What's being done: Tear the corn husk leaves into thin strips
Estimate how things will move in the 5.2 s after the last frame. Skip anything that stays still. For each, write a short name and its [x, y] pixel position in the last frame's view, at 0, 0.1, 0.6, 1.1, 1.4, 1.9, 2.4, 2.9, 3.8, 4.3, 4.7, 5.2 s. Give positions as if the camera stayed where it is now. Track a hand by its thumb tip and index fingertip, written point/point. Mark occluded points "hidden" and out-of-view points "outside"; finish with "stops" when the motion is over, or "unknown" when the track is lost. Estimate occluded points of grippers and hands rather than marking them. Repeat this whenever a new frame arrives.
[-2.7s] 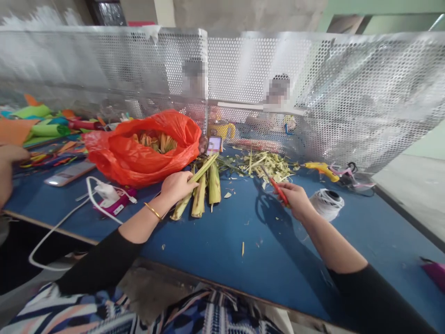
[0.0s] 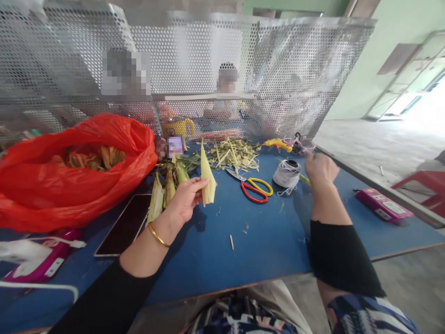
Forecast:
pale corn husk leaf: [207, 176] [211, 178] [222, 188] [222, 197] [218, 198] [207, 193] [212, 199] [220, 203] [220, 202] [217, 203] [206, 206] [202, 192]
left hand: [211, 182]/[210, 182] [214, 183]/[213, 183] [228, 193]/[219, 194] [225, 188]/[220, 192] [223, 187]/[216, 193] [207, 182]/[205, 185] [216, 187]/[212, 191] [229, 198]/[222, 200] [219, 187]/[220, 194] [225, 187]/[218, 188] [217, 184]/[214, 189] [215, 180]/[211, 189]

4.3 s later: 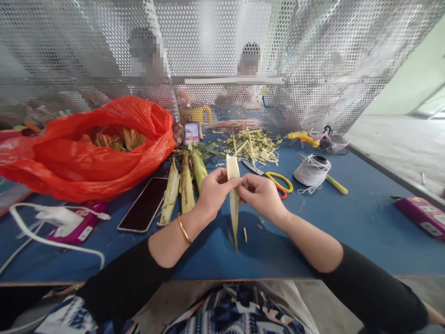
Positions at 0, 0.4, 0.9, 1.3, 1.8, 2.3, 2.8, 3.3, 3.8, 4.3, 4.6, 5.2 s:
red and yellow scissors: [274, 181] [274, 181] [264, 179] [265, 170] [258, 184] [260, 185] [256, 200] [248, 191] [264, 174] [280, 180] stops
pale corn husk leaf: [234, 195] [221, 196] [218, 181] [207, 174] [212, 176] [212, 179] [203, 183] [208, 186] [220, 196] [244, 212] [243, 221] [241, 221]
left hand: [244, 178]/[236, 179] [234, 175]/[231, 180] [232, 170]/[228, 180] [219, 162]/[213, 170] [224, 168]/[220, 173] [223, 168]/[220, 174] [209, 163]/[212, 163] [214, 167]/[215, 167] [232, 175]/[225, 178] [248, 187]/[240, 194] [242, 182]/[240, 186] [237, 184]/[240, 187]
right hand: [234, 187]/[242, 192] [241, 186]/[244, 190] [272, 184]/[264, 171] [254, 176]/[254, 169] [242, 189]/[240, 186] [238, 189]/[242, 190] [246, 198]/[242, 197] [241, 187]/[239, 183] [270, 175]/[267, 174] [238, 178]/[244, 180] [235, 182]/[242, 184] [237, 182]/[243, 185]

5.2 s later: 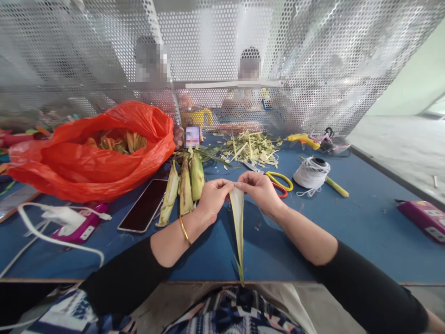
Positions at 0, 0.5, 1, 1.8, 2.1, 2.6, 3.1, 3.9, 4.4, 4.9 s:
pale corn husk leaf: [238, 223] [236, 216] [233, 213] [235, 206] [236, 204] [233, 200] [231, 195] [229, 187] [223, 180] [225, 180]
left hand: [234, 186]/[237, 189] [233, 180]/[233, 186] [233, 180]/[231, 186] [233, 179]/[231, 188] [234, 181]/[232, 190] [231, 179]/[230, 188] [230, 180]/[227, 188] [233, 178]/[228, 188] [232, 178]/[228, 187] [232, 178]/[233, 185]
right hand: [234, 183]/[240, 187] [231, 184]/[239, 188] [230, 187]/[238, 190] [229, 186]/[238, 189] [232, 185]/[241, 190] [227, 190]/[236, 192] [229, 190]/[236, 192] [229, 192]/[234, 194] [237, 196]/[241, 197] [248, 178]/[253, 182]

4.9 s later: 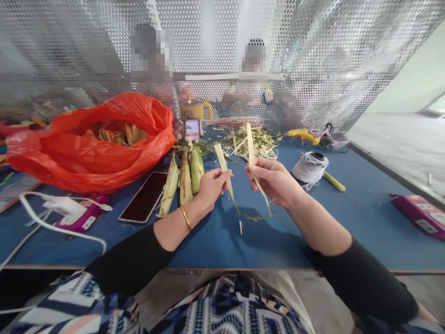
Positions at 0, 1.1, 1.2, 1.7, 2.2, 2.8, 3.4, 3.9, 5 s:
red and yellow scissors: [271, 174] [271, 174] [271, 174] [271, 174] [271, 174] [264, 173] [267, 166] [261, 176] [275, 176]
pale corn husk leaf: [225, 173] [229, 170] [224, 166] [239, 177] [239, 166] [215, 162] [202, 160] [204, 160] [206, 182]
left hand: [232, 171]/[232, 178] [238, 172]/[235, 176] [232, 168]/[231, 170] [244, 182]/[241, 178] [238, 169]/[238, 181] [225, 159]/[220, 174] [212, 151]/[208, 164] [215, 156]/[214, 167] [212, 155]/[218, 161]
right hand: [248, 170]/[252, 175] [227, 190]/[241, 192] [227, 193]/[237, 195] [245, 175]/[246, 183] [259, 158]/[262, 162] [270, 179]/[267, 171] [254, 164]/[250, 164] [244, 174]/[244, 178] [260, 173]/[263, 177]

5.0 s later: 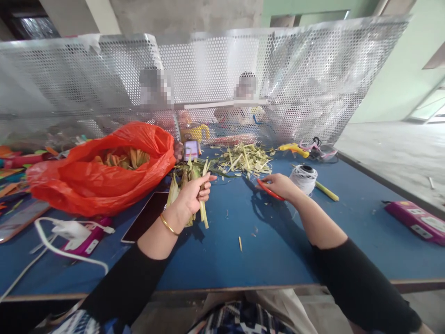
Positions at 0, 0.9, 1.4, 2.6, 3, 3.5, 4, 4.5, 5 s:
pale corn husk leaf: [204, 199] [222, 199] [248, 199] [244, 196] [254, 202] stops
whole pale green corn husk: [172, 192] [172, 192] [172, 192] [176, 187] [220, 169] [216, 166] [225, 178] stops
left hand: [209, 174]/[215, 179] [223, 183]/[228, 182] [172, 178]/[173, 182] [175, 171]/[178, 171] [213, 156]/[212, 156] [230, 173]/[232, 177] [230, 177]/[233, 178] [224, 178]/[227, 177] [231, 176]/[229, 177]
right hand: [255, 188]/[259, 191] [221, 201]/[222, 210] [253, 195]/[260, 202] [246, 198]/[252, 200] [223, 182]/[220, 189] [235, 187]/[229, 178] [248, 164]/[247, 173] [272, 153]/[270, 159] [241, 173]/[246, 173]

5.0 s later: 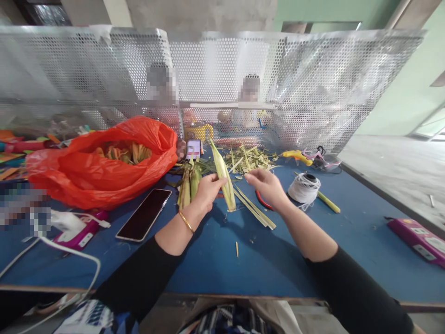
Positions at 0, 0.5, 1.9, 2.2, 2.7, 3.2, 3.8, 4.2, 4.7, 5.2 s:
whole pale green corn husk: [225, 179] [231, 181] [233, 169] [233, 167] [235, 169] [236, 171] [232, 176] stops
left hand: [232, 178]/[230, 180] [232, 178]/[227, 179] [235, 182]/[232, 181] [237, 181]/[233, 180] [240, 183]/[238, 181] [237, 187]/[239, 185] [233, 185]/[232, 184] [236, 182]/[234, 185] [229, 176]/[232, 177] [228, 176]/[229, 176]
right hand: [243, 177]/[248, 176] [237, 186]/[240, 189] [242, 181]/[245, 174] [234, 190]/[233, 182] [238, 189]/[234, 184] [241, 189]/[235, 192] [244, 188]/[236, 184] [238, 188]/[238, 186] [243, 187]/[242, 183] [241, 186]/[242, 180]

